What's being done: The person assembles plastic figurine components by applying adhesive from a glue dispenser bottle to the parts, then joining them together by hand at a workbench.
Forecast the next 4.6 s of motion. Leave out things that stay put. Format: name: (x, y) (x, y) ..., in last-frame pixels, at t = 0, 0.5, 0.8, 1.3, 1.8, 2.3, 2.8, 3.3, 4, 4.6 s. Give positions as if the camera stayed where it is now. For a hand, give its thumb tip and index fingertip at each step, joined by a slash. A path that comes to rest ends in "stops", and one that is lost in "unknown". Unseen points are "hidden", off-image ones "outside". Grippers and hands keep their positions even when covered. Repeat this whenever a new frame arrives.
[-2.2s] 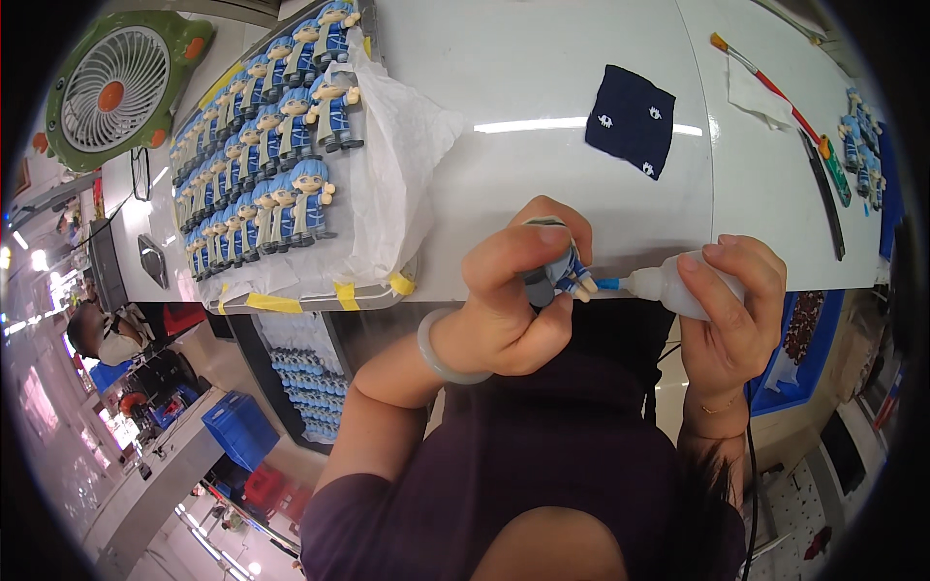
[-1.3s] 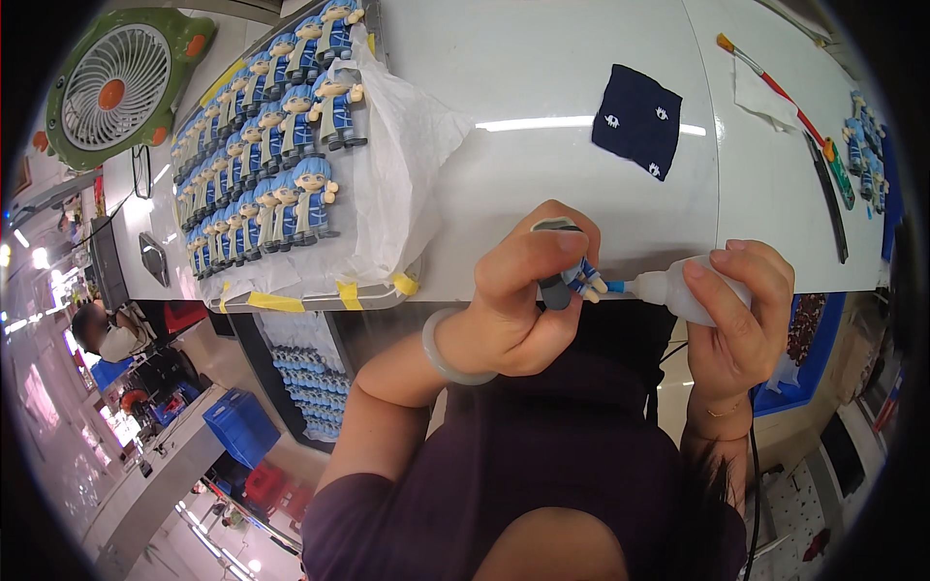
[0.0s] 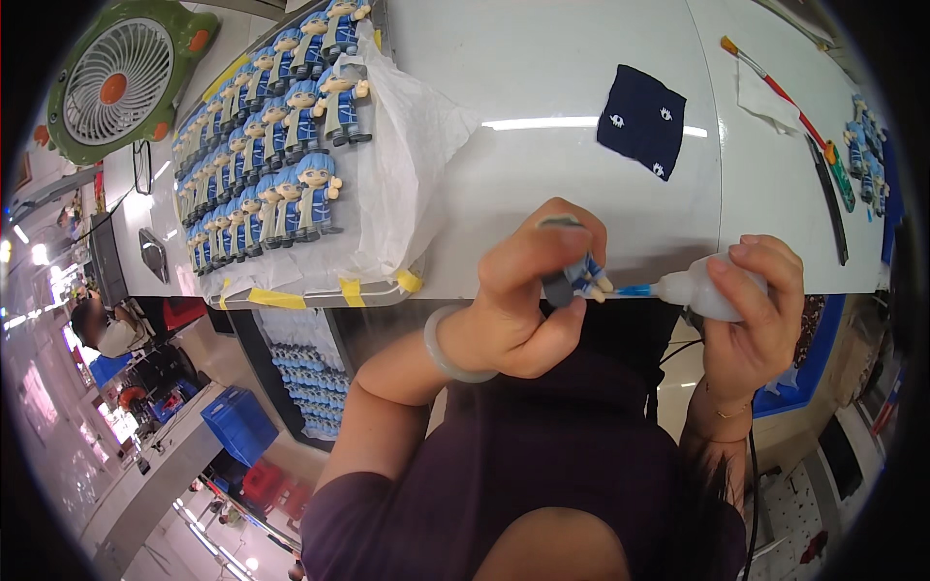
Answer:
blue-haired plastic figurine: (574, 275) (565, 246) (552, 243) (620, 288) (647, 308) (609, 244) (610, 237) (617, 233) (612, 221) (627, 225)
glue bottle with blue nozzle: (703, 286) (787, 265) (790, 266) (804, 266) (760, 284) (733, 280) (694, 283) (704, 285) (724, 291) (711, 282)
left hand: (564, 290)/(584, 241) (580, 310)/(532, 165) (574, 308)/(521, 160) (563, 290)/(638, 190) (610, 347)/(641, 205) (584, 298)/(651, 259) (581, 291)/(656, 254) (587, 287)/(655, 242) (591, 287)/(660, 239) (592, 282)/(665, 234)
right hand: (710, 289)/(712, 262) (757, 272)/(783, 239) (762, 276)/(784, 239) (754, 291)/(778, 240) (695, 324)/(729, 272) (705, 307)/(719, 261) (694, 294)/(703, 256) (715, 295)/(715, 260) (717, 290)/(730, 262) (723, 292)/(720, 256)

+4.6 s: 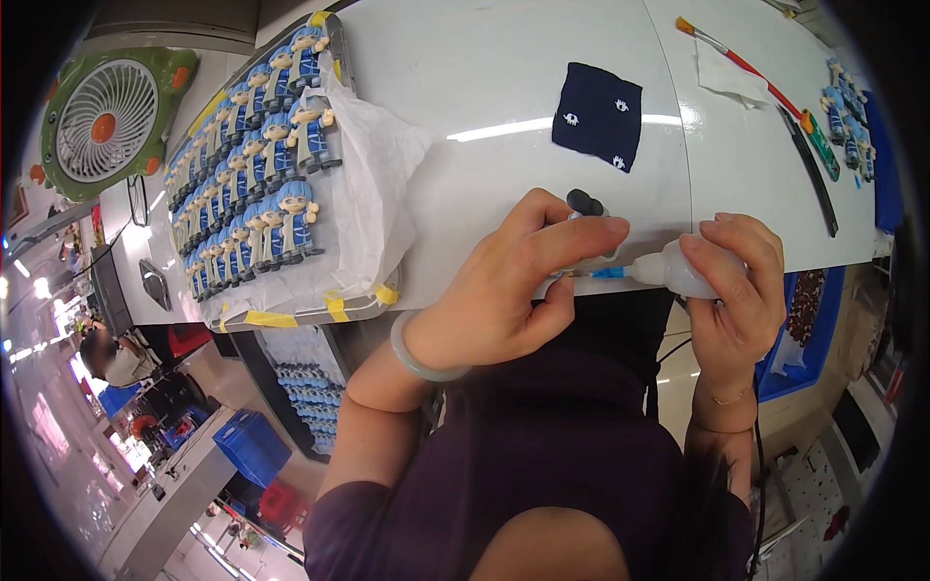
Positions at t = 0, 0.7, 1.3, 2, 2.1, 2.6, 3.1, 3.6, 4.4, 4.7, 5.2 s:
blue-haired plastic figurine: (584, 221) (589, 220) (584, 210) (578, 222) (573, 222) (335, 315) (324, 205) (334, 208) stops
glue bottle with blue nozzle: (683, 269) (678, 267) (697, 264) (785, 208) (784, 205) (782, 211) (787, 215) (787, 209) (791, 208) (783, 213) (775, 202)
left hand: (558, 281)/(617, 225) (560, 278)/(620, 223) (564, 279)/(615, 215) (567, 267)/(598, 189) (564, 269)/(595, 190) (330, 338)/(302, 297) (297, 219)/(302, 175) (348, 263)/(341, 195) outside outside unknown
right hand: (699, 277)/(686, 241) (694, 282)/(680, 246) (711, 272)/(702, 239) (755, 211)/(773, 183) (756, 212)/(774, 182) (761, 216)/(774, 186) (758, 218)/(772, 187) (756, 223)/(774, 184) (759, 222)/(773, 185) (751, 229)/(767, 190) unknown

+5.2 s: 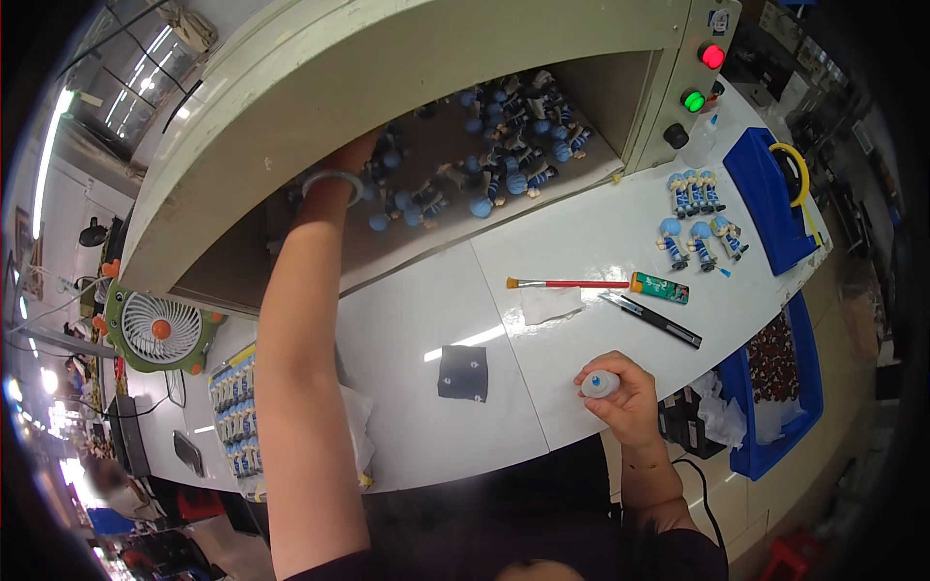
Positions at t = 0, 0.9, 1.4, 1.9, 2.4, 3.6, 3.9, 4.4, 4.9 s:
blue-haired plastic figurine: hidden (380, 408) (446, 491) (466, 485) (471, 480) (472, 483) (467, 479) (466, 472) (468, 467)
glue bottle with blue nozzle: (590, 377) (574, 369) (557, 383) stops
left hand: (379, 117)/(365, 100) (352, 410)/(362, 384) (414, 494)/(427, 457) (437, 492)/(450, 462) (465, 499)/(452, 468) (467, 503)/(466, 467) (459, 491)/(474, 455) (457, 492)/(480, 468) (471, 490)/(480, 461)

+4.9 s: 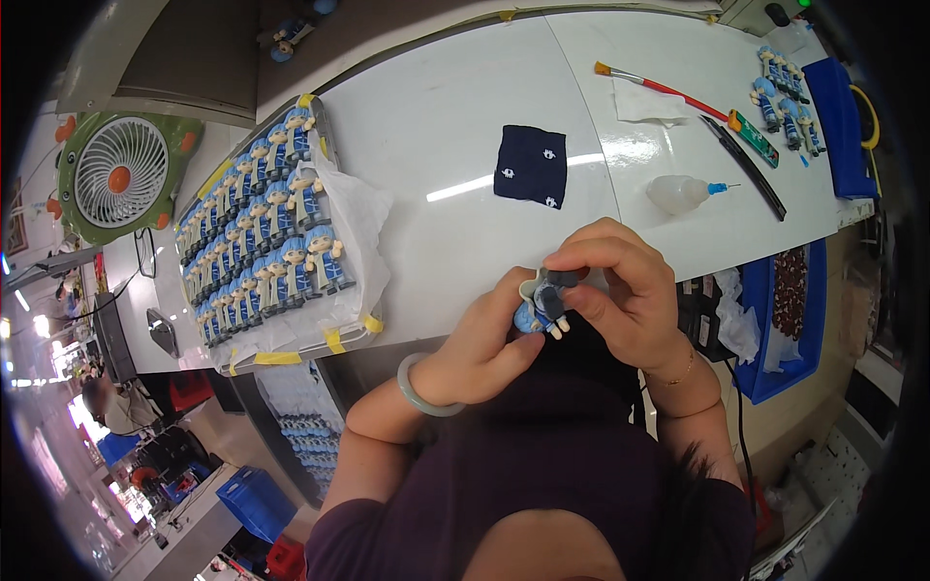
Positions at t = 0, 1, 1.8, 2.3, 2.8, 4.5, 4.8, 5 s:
blue-haired plastic figurine: (543, 302) (513, 277) (499, 283) (480, 281) (488, 278) (502, 276) stops
glue bottle with blue nozzle: (677, 193) (679, 193) (657, 247) (619, 273) (590, 257) (579, 256) (581, 255) (595, 249)
left hand: (537, 341)/(555, 295) (507, 300)/(512, 269) (498, 301)/(502, 270) (494, 293)/(490, 257) stops
right hand: (567, 291)/(555, 266) (668, 214)/(683, 167) (643, 263)/(643, 224) (618, 293)/(610, 250) (621, 264)/(595, 231) (623, 258)/(584, 231) (623, 258)/(585, 232) (629, 254)/(595, 224)

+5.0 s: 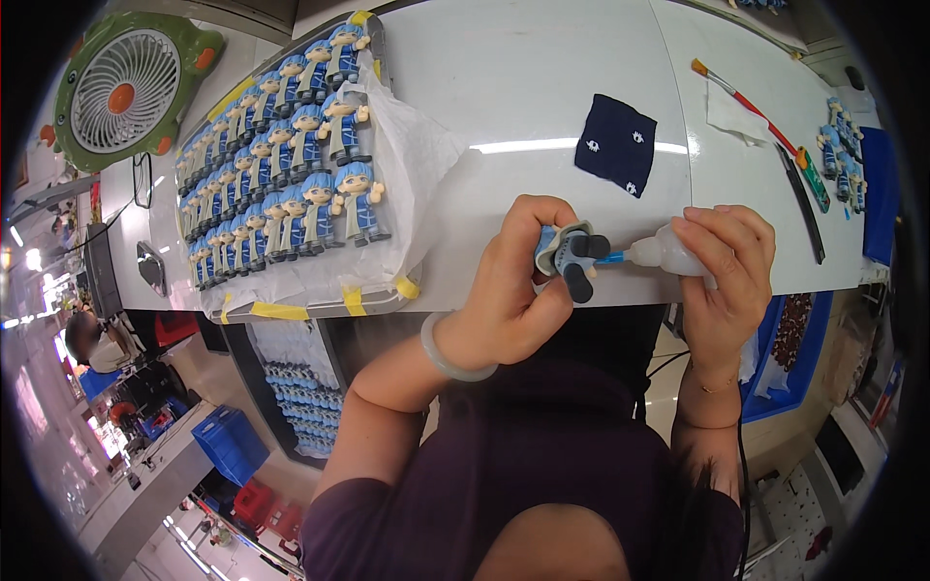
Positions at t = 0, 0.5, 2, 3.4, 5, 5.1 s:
blue-haired plastic figurine: (568, 254) (552, 232) (540, 205) (561, 223) (549, 217) (550, 216)
glue bottle with blue nozzle: (673, 251) (758, 247) (789, 202) stops
white tissue: (735, 112) (735, 112) (715, 119) (642, 239) (715, 95) (715, 95)
black craft knife: (804, 203) (804, 203) (804, 203) (804, 203) (829, 251) (841, 260)
left hand: (553, 279)/(567, 242) (565, 279)/(570, 248) (531, 248)/(562, 173) (573, 296)/(568, 203) (566, 289)/(578, 225) (569, 290)/(582, 226)
right hand: (697, 262)/(680, 226) (736, 250)/(754, 223) (737, 152)/(741, 137) (657, 293)/(653, 258) (818, 262)/(830, 248) (827, 273)/(841, 260)

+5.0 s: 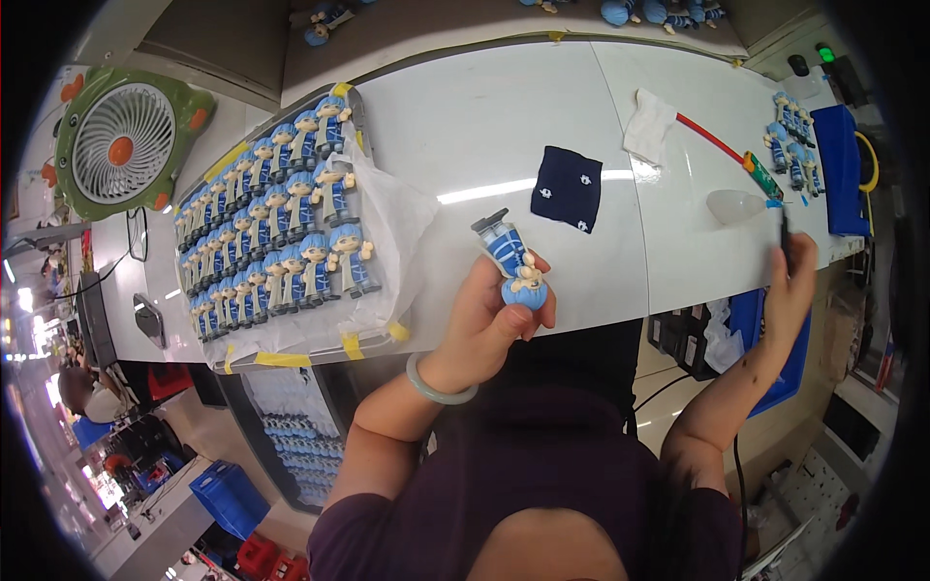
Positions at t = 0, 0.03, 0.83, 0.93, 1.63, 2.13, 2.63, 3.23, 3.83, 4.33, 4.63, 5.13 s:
black craft knife: (786, 240) (799, 245) (627, 290) (629, 289) (629, 291) (625, 292) (623, 294) stops
left hand: (527, 316)/(537, 261) (530, 317)/(541, 262) (541, 322)/(532, 259) (543, 320)/(531, 258) (548, 317)/(529, 252) (545, 317)/(526, 252) (543, 319)/(527, 253) (539, 318)/(521, 257) (542, 311)/(525, 255) (536, 307)/(519, 262) stops
right hand: (778, 252)/(789, 236) (787, 260)/(800, 244) (555, 309)/(584, 297) (555, 306)/(584, 295) (568, 302)/(588, 299) (568, 301)/(583, 297) (567, 302)/(583, 296) (557, 306)/(589, 299) (559, 297)/(584, 294) stops

